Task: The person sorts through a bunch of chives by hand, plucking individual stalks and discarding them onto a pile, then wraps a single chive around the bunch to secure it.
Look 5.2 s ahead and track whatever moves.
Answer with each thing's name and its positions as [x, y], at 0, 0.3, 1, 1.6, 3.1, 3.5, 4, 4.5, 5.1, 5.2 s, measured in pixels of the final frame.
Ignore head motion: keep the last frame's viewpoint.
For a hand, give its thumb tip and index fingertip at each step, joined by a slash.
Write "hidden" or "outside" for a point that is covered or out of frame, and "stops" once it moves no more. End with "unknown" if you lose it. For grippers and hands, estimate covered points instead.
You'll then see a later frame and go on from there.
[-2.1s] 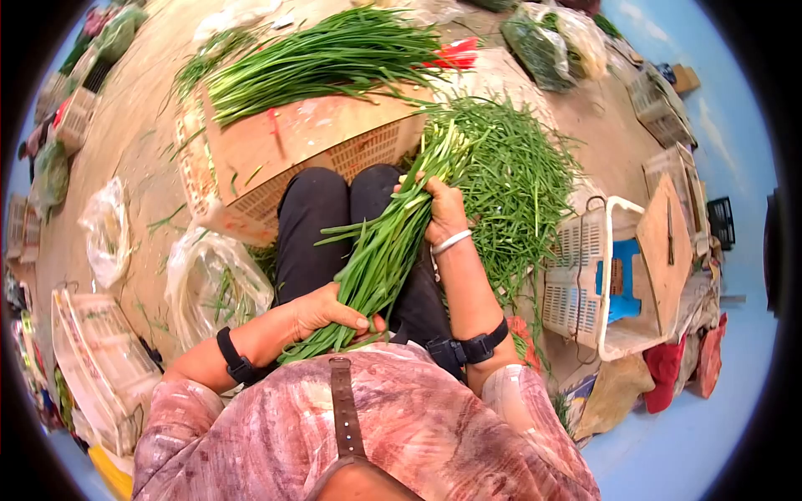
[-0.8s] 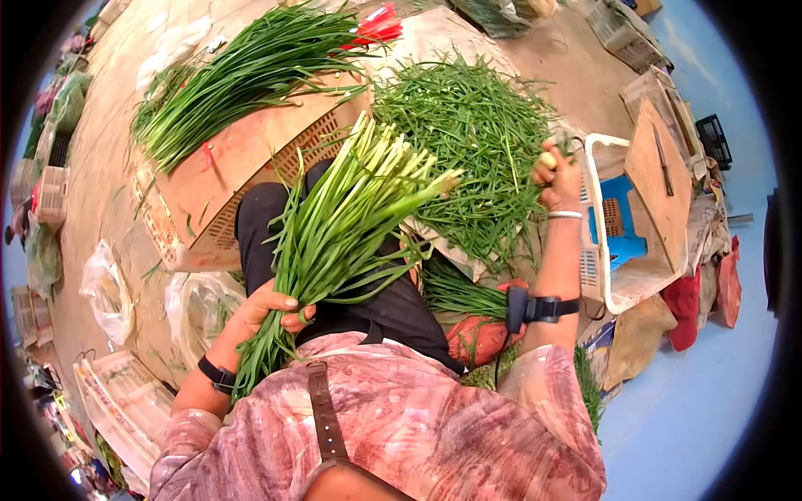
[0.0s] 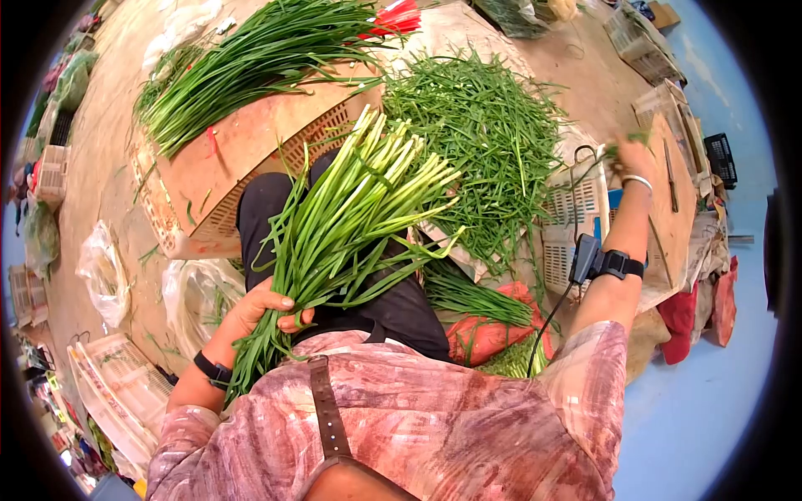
bunch of green chives: [328, 232] [329, 233] [331, 228] [328, 225] [337, 230] [356, 228] [366, 231] [361, 235] [354, 232] [354, 228]
left hand: [290, 301]/[316, 279] [291, 300]/[316, 279] [299, 300]/[317, 281] [300, 297]/[318, 277] [314, 311]/[326, 293] [315, 313]/[324, 302] [316, 311]/[326, 300] [312, 308]/[322, 291] [306, 296]/[309, 270] [309, 297]/[312, 270]
right hand: [609, 126]/[609, 141] [448, 161]/[462, 153] [467, 179]/[465, 173] [415, 167]/[418, 163] [395, 126]/[401, 112] [418, 94]/[418, 95] [505, 75]/[494, 68] [470, 79]/[468, 79] [463, 128]/[453, 119] [479, 119]/[469, 111]

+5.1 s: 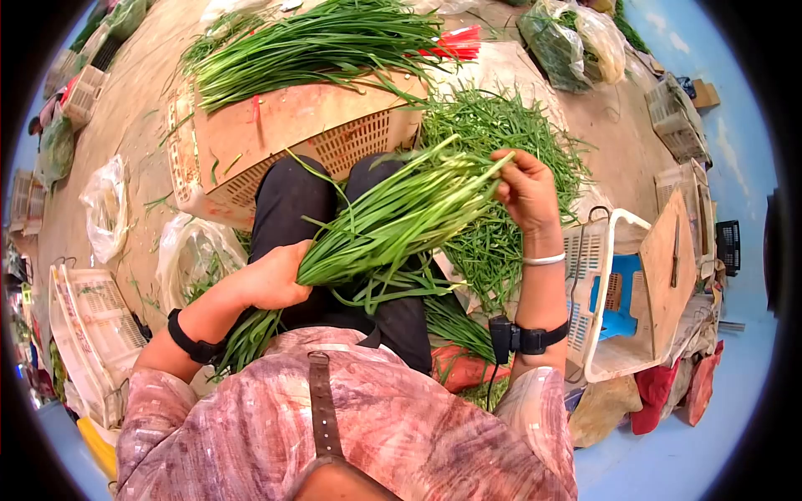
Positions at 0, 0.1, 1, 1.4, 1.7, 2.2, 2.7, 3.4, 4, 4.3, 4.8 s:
bunch of green chives: [373, 232] [375, 228] [356, 251] [356, 251] [356, 249] [361, 235] [355, 200] [362, 201] [354, 202] [356, 200] [366, 206]
left hand: [312, 281]/[320, 256] [314, 282]/[324, 258] [307, 279]/[318, 238] [313, 280]/[319, 239] [323, 290]/[319, 236] [317, 296]/[316, 236] [310, 244]/[311, 221] [306, 236]/[306, 205] [297, 234]/[300, 206] [296, 235]/[300, 209] [302, 239]/[308, 209]
right hand: [499, 161]/[492, 151] [515, 157]/[508, 148] [311, 188]/[312, 169] [315, 217]/[321, 183] [312, 189]/[303, 185] [413, 224]/[410, 189] [447, 191]/[448, 174] [461, 212]/[454, 199] [451, 239]/[441, 227] [478, 242]/[480, 237] [484, 166]/[493, 150]

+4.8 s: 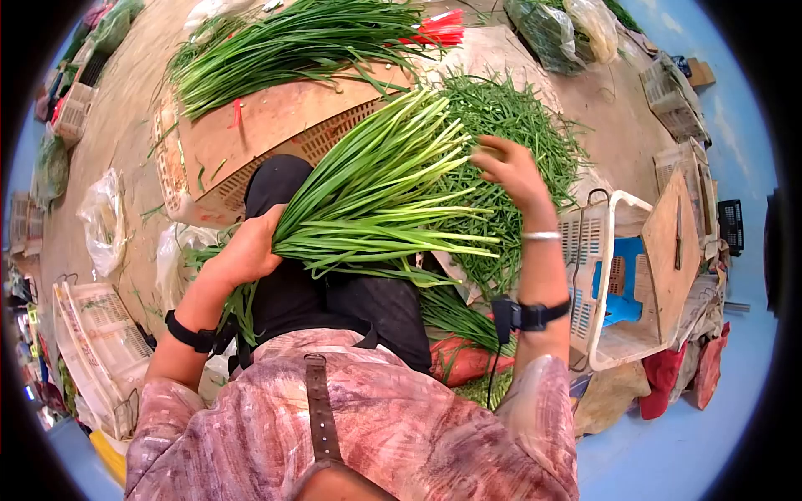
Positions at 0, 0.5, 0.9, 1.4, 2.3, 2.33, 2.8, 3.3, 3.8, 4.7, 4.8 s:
bunch of green chives: [351, 203] [334, 202] [346, 206] [342, 216] [351, 215] stops
left hand: [288, 242]/[292, 210] [270, 236]/[273, 206] [271, 234]/[283, 201] [272, 234]/[282, 202] [275, 236]/[285, 202] [275, 236]/[285, 202] [273, 237]/[285, 202] [277, 239]/[286, 203] [277, 239]/[285, 203] [268, 240]/[281, 205] [266, 241]/[282, 204]
right hand: [472, 154]/[481, 137] [451, 231]/[441, 213] [453, 163]/[451, 150] [500, 194]/[492, 202] [486, 166]/[479, 158] [495, 160]/[489, 152] [441, 167]/[433, 147] [461, 163]/[452, 153] [547, 125]/[544, 123] [470, 163]/[464, 145] [472, 160]/[465, 143]

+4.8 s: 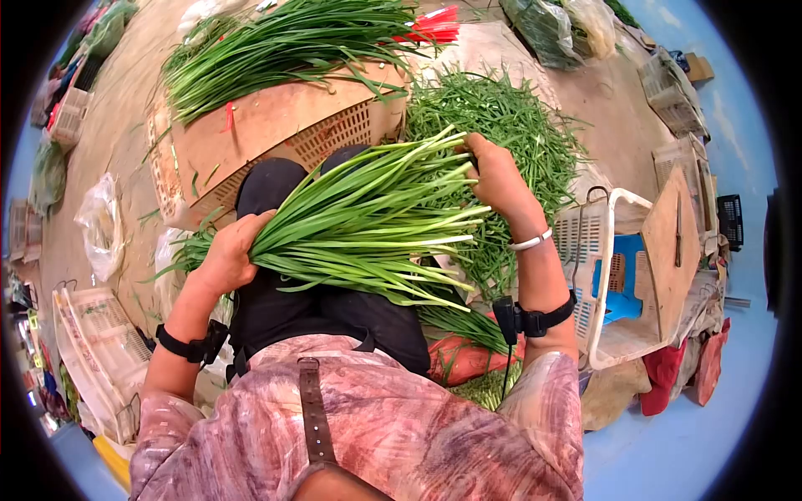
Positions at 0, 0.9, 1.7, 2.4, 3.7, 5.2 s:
bunch of green chives: [343, 225] [333, 227] [313, 225] [302, 231] [323, 234] [325, 232]
left hand: [260, 247]/[275, 209] [250, 256]/[267, 211] [243, 230]/[263, 207] [240, 230]/[259, 200] [253, 235]/[277, 210] [256, 232]/[277, 208]
right hand: [468, 161]/[461, 143] [425, 148]/[421, 139] [489, 233]/[485, 223] [393, 201]/[395, 195] [457, 180]/[453, 169] [404, 229]/[395, 220]

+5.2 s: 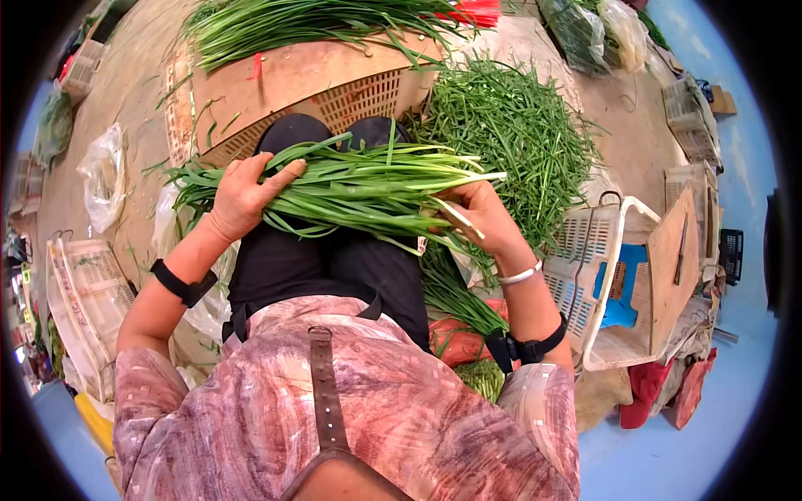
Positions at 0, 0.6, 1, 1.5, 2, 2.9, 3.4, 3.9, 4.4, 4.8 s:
bunch of green chives: [348, 190] [346, 192] [344, 189] [338, 186] [333, 186] [317, 177] [336, 172] [346, 168] [331, 186] [342, 193]
left hand: [275, 182]/[303, 158] [273, 182]/[300, 157] [276, 183]/[302, 155] [269, 178]/[291, 141] [268, 177]/[283, 135] [252, 175]/[281, 130] [253, 188]/[274, 146] [286, 226]/[304, 208] [284, 236]/[313, 237] [301, 254]/[317, 237]
right hand: [431, 197]/[422, 188] [571, 196]/[564, 190] [432, 222]/[435, 203] [435, 228]/[441, 215] [591, 177]/[591, 176] [383, 218]/[381, 208] [600, 179]/[596, 172] [538, 114]/[515, 100] [526, 159]/[520, 149] [451, 131]/[456, 130]

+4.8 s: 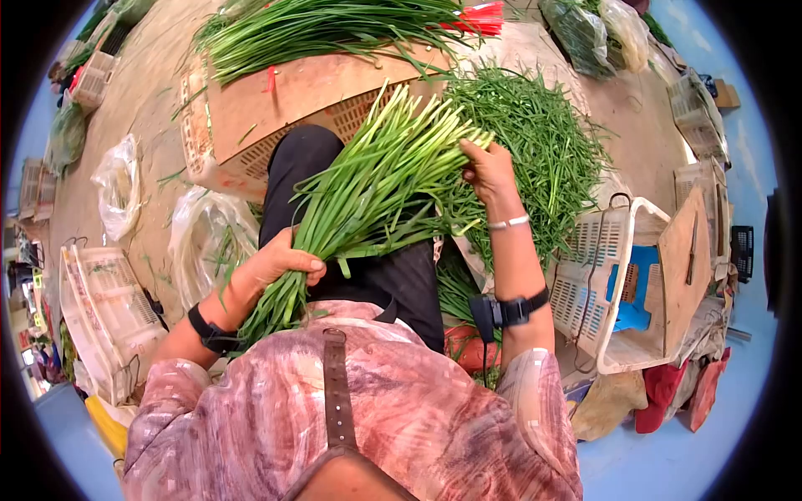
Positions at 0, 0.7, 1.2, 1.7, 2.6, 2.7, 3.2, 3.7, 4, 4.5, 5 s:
bunch of green chives: [357, 200] [362, 204] [355, 212] [355, 210] [356, 214] [357, 215] [358, 216] [366, 221] [364, 215] [349, 229] [364, 221]
left hand: [318, 259]/[334, 243] [316, 251]/[348, 245] [315, 254]/[341, 247] [313, 254]/[346, 247] [315, 268]/[347, 246] [317, 273]/[346, 254] [335, 287]/[352, 259] [325, 280]/[350, 264] [323, 276]/[353, 260] [303, 261]/[353, 256] [324, 286]/[357, 271]
right hand: [461, 138]/[465, 137] [431, 159]/[452, 137] [456, 161]/[459, 135] [443, 143]/[439, 138] [572, 107]/[567, 110] [625, 115]/[619, 118] [387, 166]/[409, 131] [523, 99]/[518, 93] [566, 122]/[567, 105] [418, 172]/[408, 162] [462, 128]/[461, 116]

